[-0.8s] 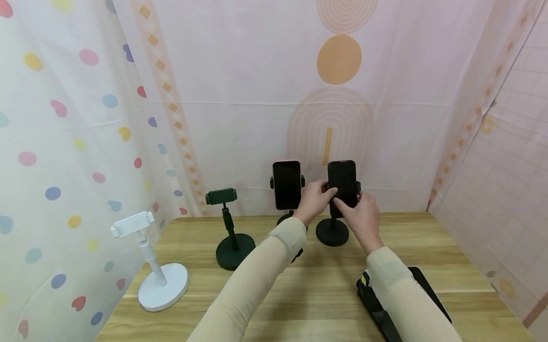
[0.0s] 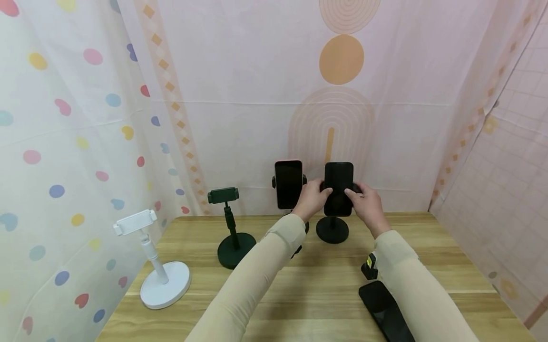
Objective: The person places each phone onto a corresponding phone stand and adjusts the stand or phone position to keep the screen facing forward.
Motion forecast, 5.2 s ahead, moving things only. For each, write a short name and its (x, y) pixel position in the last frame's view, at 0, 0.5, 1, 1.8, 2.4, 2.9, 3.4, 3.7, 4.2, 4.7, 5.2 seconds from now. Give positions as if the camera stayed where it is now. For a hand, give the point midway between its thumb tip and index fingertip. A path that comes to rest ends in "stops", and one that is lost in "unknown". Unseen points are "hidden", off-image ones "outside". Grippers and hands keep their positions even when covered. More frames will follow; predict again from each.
left hand: (317, 186) (316, 187) (316, 187) (315, 185) (315, 185) (313, 186) (313, 190) (312, 193) (311, 203) (303, 217) (282, 239)
right hand: (335, 185) (334, 187) (335, 187) (335, 187) (336, 187) (336, 188) (337, 193) (337, 196) (337, 204) (333, 216) (330, 244)

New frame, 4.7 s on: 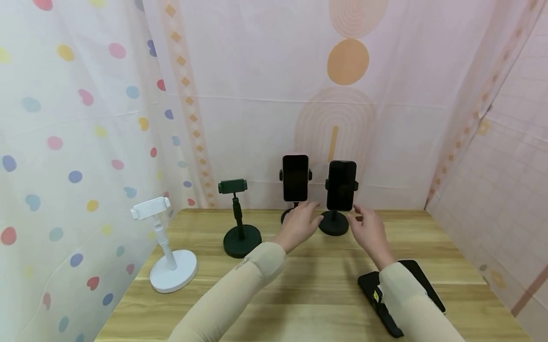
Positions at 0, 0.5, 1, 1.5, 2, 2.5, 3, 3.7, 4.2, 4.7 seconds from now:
left hand: (308, 210) (288, 229) (259, 251) (246, 271) (234, 275) (229, 262) (224, 244) (223, 214) (227, 213) (230, 214)
right hand: (336, 209) (333, 235) (331, 260) (334, 277) (333, 287) (334, 293) stops

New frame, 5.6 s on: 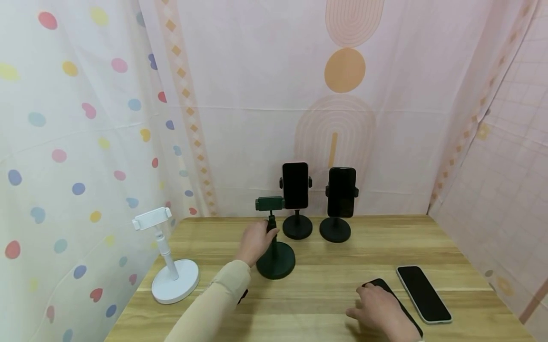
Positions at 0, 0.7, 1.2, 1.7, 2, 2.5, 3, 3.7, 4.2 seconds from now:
dark green phone stand: (273, 239) (306, 242) (325, 243) stops
black smartphone: (398, 307) (398, 307) (398, 307) (398, 307) (398, 307) (398, 307) (398, 307) (398, 307) (386, 300)
left hand: (262, 231) (296, 233) (314, 233) stops
right hand: (338, 302) (341, 303) (343, 304) (343, 303) (344, 302) (347, 299) (361, 292) (372, 305) (371, 312)

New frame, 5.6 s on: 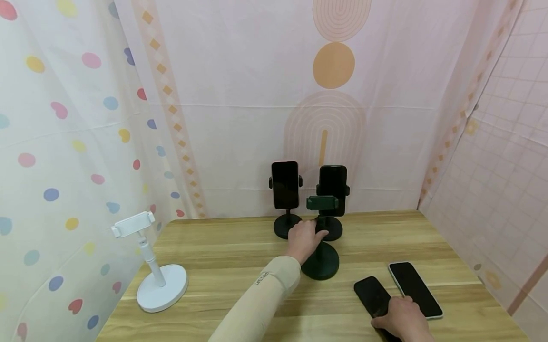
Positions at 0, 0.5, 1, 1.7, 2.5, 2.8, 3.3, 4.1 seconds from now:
black smartphone: (380, 308) (379, 306) (377, 302) (372, 298) (367, 283) (369, 280) (369, 276) (367, 264)
left hand: (309, 231) (309, 232) (310, 231) (309, 231) (309, 232) (307, 239) (297, 229) (302, 201)
right hand: (369, 317) (365, 314) (365, 312) (361, 307) (355, 296) (357, 290) (355, 282) (352, 268)

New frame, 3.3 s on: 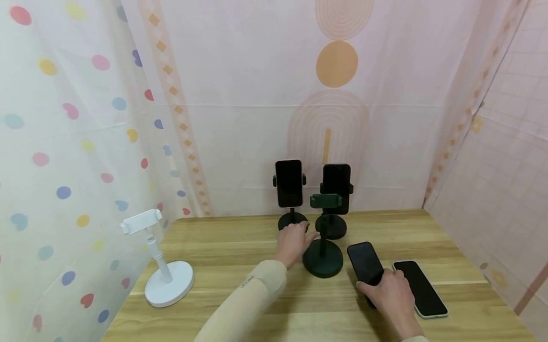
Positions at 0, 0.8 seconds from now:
black smartphone: (370, 272) (367, 257)
left hand: (301, 227) (305, 200)
right hand: (358, 280) (356, 266)

